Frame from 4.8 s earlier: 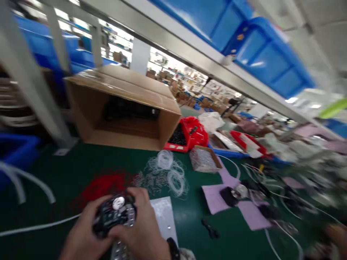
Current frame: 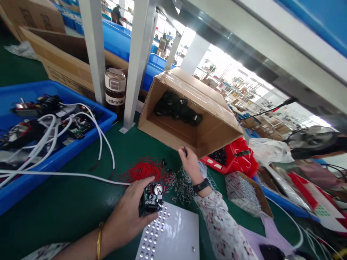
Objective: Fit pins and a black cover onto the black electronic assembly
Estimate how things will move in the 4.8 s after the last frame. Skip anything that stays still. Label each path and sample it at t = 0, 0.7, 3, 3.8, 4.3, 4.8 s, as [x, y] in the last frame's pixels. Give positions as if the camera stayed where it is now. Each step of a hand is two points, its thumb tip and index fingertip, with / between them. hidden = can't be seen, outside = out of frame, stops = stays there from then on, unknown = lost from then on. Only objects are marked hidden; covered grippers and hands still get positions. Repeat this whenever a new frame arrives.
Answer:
black electronic assembly with white cable: [152, 199] [150, 191] [154, 204] [138, 203] stops
metal tweezers: [185, 151] [170, 161] [169, 188] [157, 146] [170, 139] [197, 218]
left hand: [151, 209]/[153, 181] [154, 203]/[150, 177] [162, 221]/[158, 195] [137, 218]/[140, 184] [139, 216]/[140, 184] [143, 216]/[140, 185]
right hand: [180, 151]/[178, 149] [174, 166]/[172, 165] [159, 202]/[158, 192] [156, 157]/[159, 155] [169, 144]/[169, 146] [198, 229]/[198, 230]

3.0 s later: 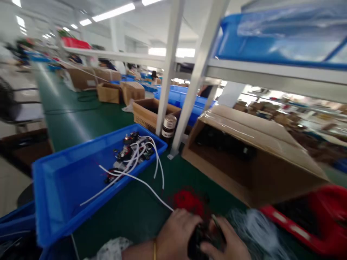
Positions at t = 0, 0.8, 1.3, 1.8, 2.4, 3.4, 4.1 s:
black electronic assembly with white cable: [202, 241] [185, 232] [186, 231] [185, 230] outside outside outside
metal tweezers: [218, 228] [201, 178] [215, 173] outside outside outside [230, 235]
left hand: outside/[205, 232] [184, 251]/[187, 211] [186, 249]/[188, 211] [191, 250]/[187, 213] outside/[223, 243] outside/[217, 249] outside/[211, 230]
right hand: [207, 241]/[206, 227] [200, 191]/[203, 189] [214, 177]/[215, 180] outside outside outside [225, 254]/[230, 259]

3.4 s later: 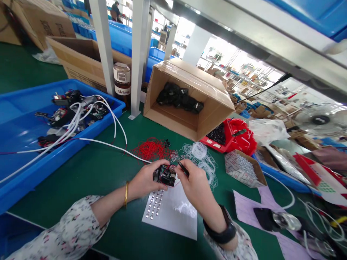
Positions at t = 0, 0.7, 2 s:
metal tweezers: [183, 168] [177, 154] [182, 158]
left hand: [168, 190]/[169, 165] [167, 189]/[166, 157] [167, 192]/[165, 163]
right hand: [178, 169]/[178, 172] [174, 165]/[176, 166] [175, 166]/[171, 164]

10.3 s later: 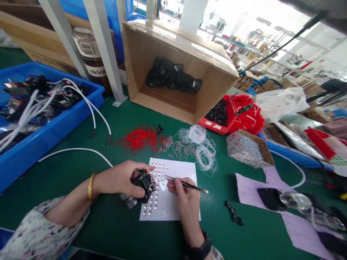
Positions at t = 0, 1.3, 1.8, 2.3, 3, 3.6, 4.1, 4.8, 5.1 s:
black electronic assembly with white cable: [141, 185] [163, 171] [163, 169] [162, 169] [162, 168] [162, 168] [164, 166] hidden hidden
metal tweezers: [188, 185] [203, 184] [199, 178] [198, 178] [197, 176] [197, 176] [197, 173] hidden hidden
left hand: [144, 196]/[154, 171] [168, 188]/[168, 158] [167, 185]/[167, 157] [167, 185]/[167, 157] [167, 184]/[166, 157] [165, 181]/[161, 150] [163, 176]/[164, 163] unknown
right hand: [177, 179]/[174, 182] [201, 178]/[195, 179] [191, 173]/[187, 173] [188, 172]/[185, 173] [187, 171]/[183, 170] [187, 170]/[184, 170] [186, 166]/[184, 168] [172, 106]/[168, 99] [167, 86]/[170, 86]

